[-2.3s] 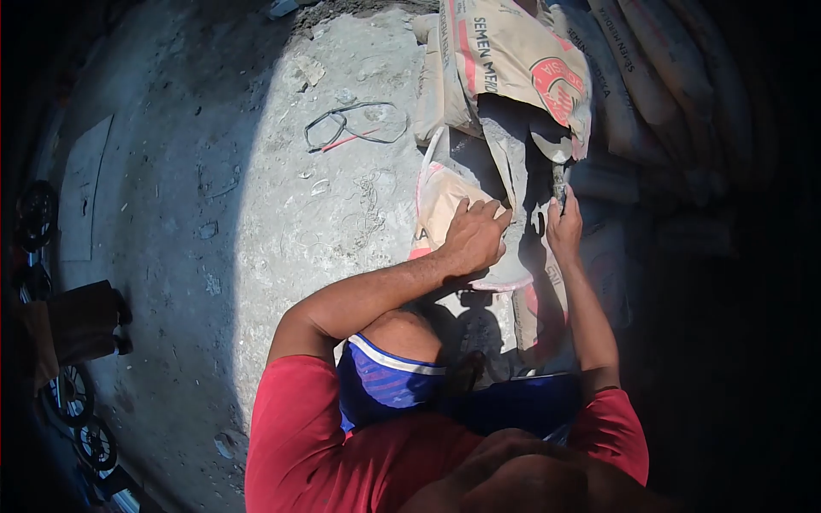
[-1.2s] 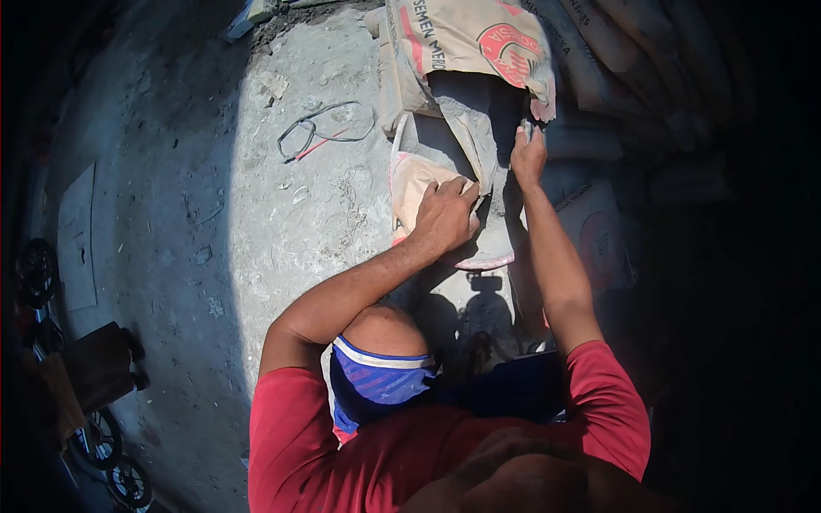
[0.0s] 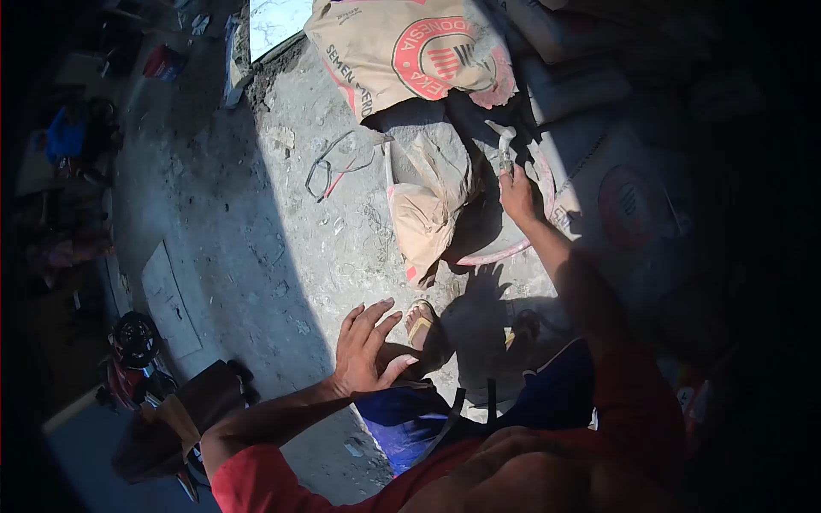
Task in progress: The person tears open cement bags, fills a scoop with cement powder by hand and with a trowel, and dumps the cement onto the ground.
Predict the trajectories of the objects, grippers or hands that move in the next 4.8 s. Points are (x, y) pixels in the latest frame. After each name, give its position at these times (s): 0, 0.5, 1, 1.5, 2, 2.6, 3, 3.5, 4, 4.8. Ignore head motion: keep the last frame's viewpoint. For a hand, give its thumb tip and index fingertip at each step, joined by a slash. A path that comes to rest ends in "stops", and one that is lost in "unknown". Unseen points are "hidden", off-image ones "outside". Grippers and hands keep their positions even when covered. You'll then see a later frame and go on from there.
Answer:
metal trowel: (503, 144) (503, 184) (493, 199) (497, 198) (496, 204) (535, 215) (522, 234) (525, 232) (560, 313) (560, 209)
torn empty cement bag paper: (427, 205) (427, 205) (427, 205) (427, 205) (423, 173) (452, 175) (468, 195) (477, 205) (504, 202) (511, 149)
left hand: (410, 361)/(397, 316) (435, 431)/(409, 400) (438, 508)/(406, 489) (449, 469)/(416, 452) (428, 210)/(410, 209) (446, 191)/(444, 179) (462, 171)/(443, 165) (453, 181)/(444, 175) (449, 152)/(453, 164) (427, 175)/(448, 190)
right hand: (504, 169)/(508, 168) (494, 215)/(505, 210) (488, 215)/(496, 215) (493, 219)/(501, 223) (493, 230)/(496, 237) (507, 237)/(512, 232) (500, 251)/(504, 246) (515, 245)/(526, 237) (544, 334)/(544, 332) (558, 217)/(553, 223)

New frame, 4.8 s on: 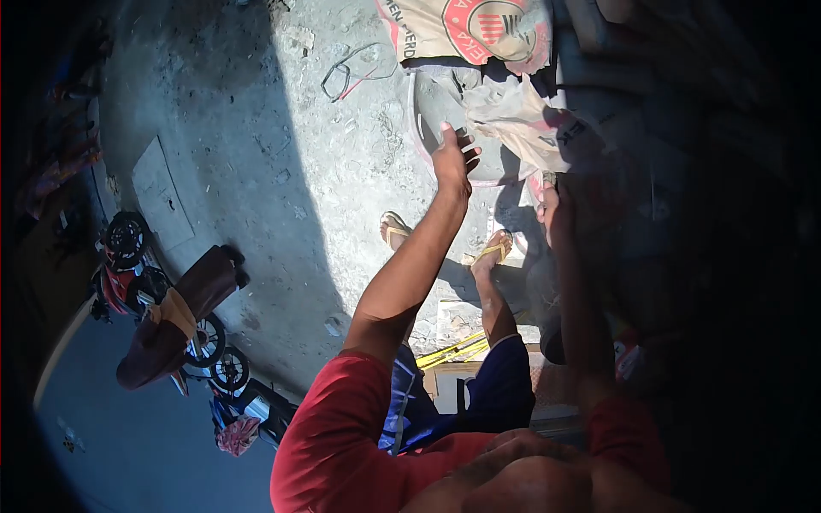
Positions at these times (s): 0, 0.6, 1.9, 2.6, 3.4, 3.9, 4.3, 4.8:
pink plastic scoop: (452, 122) (452, 122) (452, 122) (474, 145) (456, 179) (445, 203) (438, 210) (360, 156)
metal trowel: (549, 180) (559, 116) (613, 188) (611, 184) (611, 184) (611, 184) hidden hidden
torn empty cement bag paper: (526, 126) (506, 56) (506, 56) (547, 102) (547, 117) (475, 160) (475, 160) hidden
left hand: (455, 127)/(468, 138) (499, 152)/(487, 120) (509, 88)/(536, 78) (522, 73)/(527, 57) (519, 81)/(535, 63) (411, 228)/(406, 220) (374, 269)/(376, 253) (204, 313)/(204, 296)
right hand: (546, 183)/(541, 186) (566, 122)/(560, 128) (601, 203)/(609, 197) (506, 164)/(500, 169) (489, 223)/(491, 220) (486, 243)/(485, 238) (465, 266)/(465, 262) (352, 304)/(349, 293)

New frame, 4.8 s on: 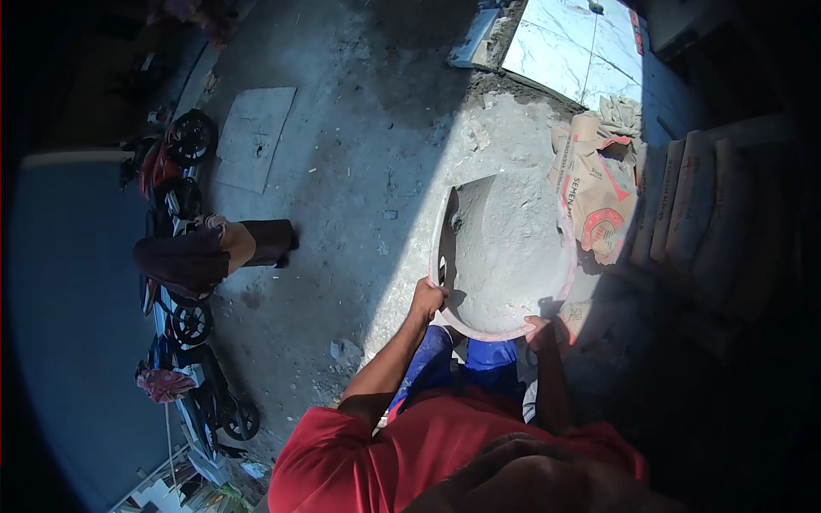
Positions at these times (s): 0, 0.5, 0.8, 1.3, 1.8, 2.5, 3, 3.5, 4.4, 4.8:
pink plastic scoop: (504, 254) (458, 79) (411, 20) outside outside outside outside outside outside outside
left hand: (447, 287)/(447, 278) (428, 140)/(430, 137) (410, 68)/(413, 68) (388, 8)/(390, 10) outside outside outside (386, 7)/(386, 10) outside outside
right hand: (528, 327)/(527, 322) (526, 185)/(527, 178) (491, 106)/(494, 105) (449, 32)/(451, 37) outside outside outside outside outside (387, 50)/(393, 58)

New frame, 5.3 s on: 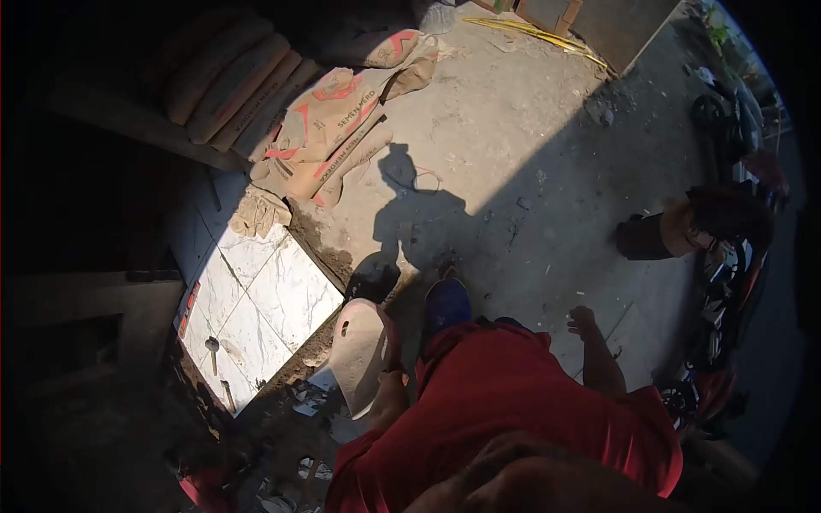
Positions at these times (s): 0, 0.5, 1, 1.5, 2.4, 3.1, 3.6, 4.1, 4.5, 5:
pink plastic scoop: (362, 355) (378, 194) (402, 189) (430, 100) (444, 49) (441, 45) (427, 37) (400, 50) (383, 67) (405, 99)
metal trowel: hidden hidden hidden (364, 35) (364, 35) (363, 41) (347, 13) (318, 32) (253, 70) (261, 99)
left hand: (399, 365)/(398, 364) (410, 240)/(402, 228) (429, 214)/(431, 222) (475, 95)/(467, 104) (480, 17)/(486, 21) (470, 7)/(472, 6) (462, 3)/(463, 3) (448, 16)/(450, 12) (443, 21)/(444, 29) (456, 51)/(460, 70)
right hand: (572, 310)/(571, 311) (570, 290)/(570, 291) (574, 129)/(574, 128) (501, 42)/(502, 47) (397, 23)/(397, 22) (378, 39)/(375, 39) (360, 10)/(361, 12) (337, 17)/(337, 22) (242, 58)/(241, 59) (248, 98)/(247, 97)

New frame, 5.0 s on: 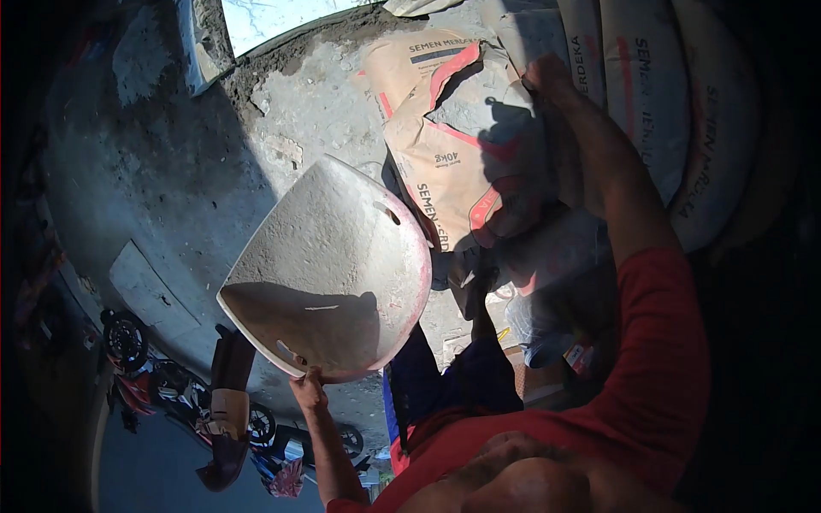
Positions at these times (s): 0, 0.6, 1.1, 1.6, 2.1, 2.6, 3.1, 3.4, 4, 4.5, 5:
pink plastic scoop: (328, 272) (334, 247) (343, 243) (369, 249) (355, 236) (363, 240) (351, 242) (354, 240) (362, 239) (363, 234) (355, 235)
metal trowel: (516, 87) (496, 94) (523, 94) (440, 187) (412, 218) (535, 88) (497, 90) (508, 98) (502, 121) (386, 218) (525, 108)
left hand: (317, 370)/(305, 353) (306, 351)/(296, 332) (305, 348)/(294, 325) (315, 360)/(307, 332) (313, 347)/(304, 332) (320, 347)/(308, 322) (321, 351)/(309, 328) (320, 347)/(308, 325) (323, 345)/(314, 319) (324, 334)/(316, 315) (322, 340)/(313, 318)
right hand: (535, 75)/(538, 76) (518, 89)/(521, 89) (557, 93)/(556, 91) (510, 181)/(510, 170) (500, 215)/(491, 202) (566, 83)/(568, 84) (514, 98)/(514, 100) (534, 107)/(534, 107) (567, 119)/(561, 109) (459, 225)/(448, 208) (541, 121)/(547, 120)

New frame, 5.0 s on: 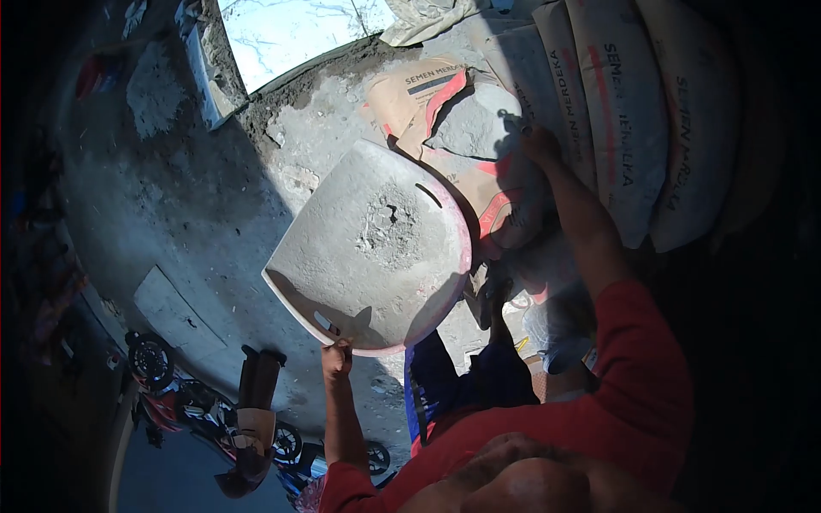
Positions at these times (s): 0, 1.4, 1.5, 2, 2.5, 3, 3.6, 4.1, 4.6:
metal trowel: (509, 123) (421, 221) (397, 246) (506, 128) (470, 127) (461, 140) (447, 205) (499, 142) (498, 110)
right hand: (524, 133)/(531, 131) (468, 242)/(468, 232) (450, 256)/(448, 249) (513, 136)/(524, 129) (488, 140)/(485, 127) (493, 160)/(485, 146) (496, 226)/(493, 207) (533, 156)/(534, 147) (508, 104)/(511, 107)

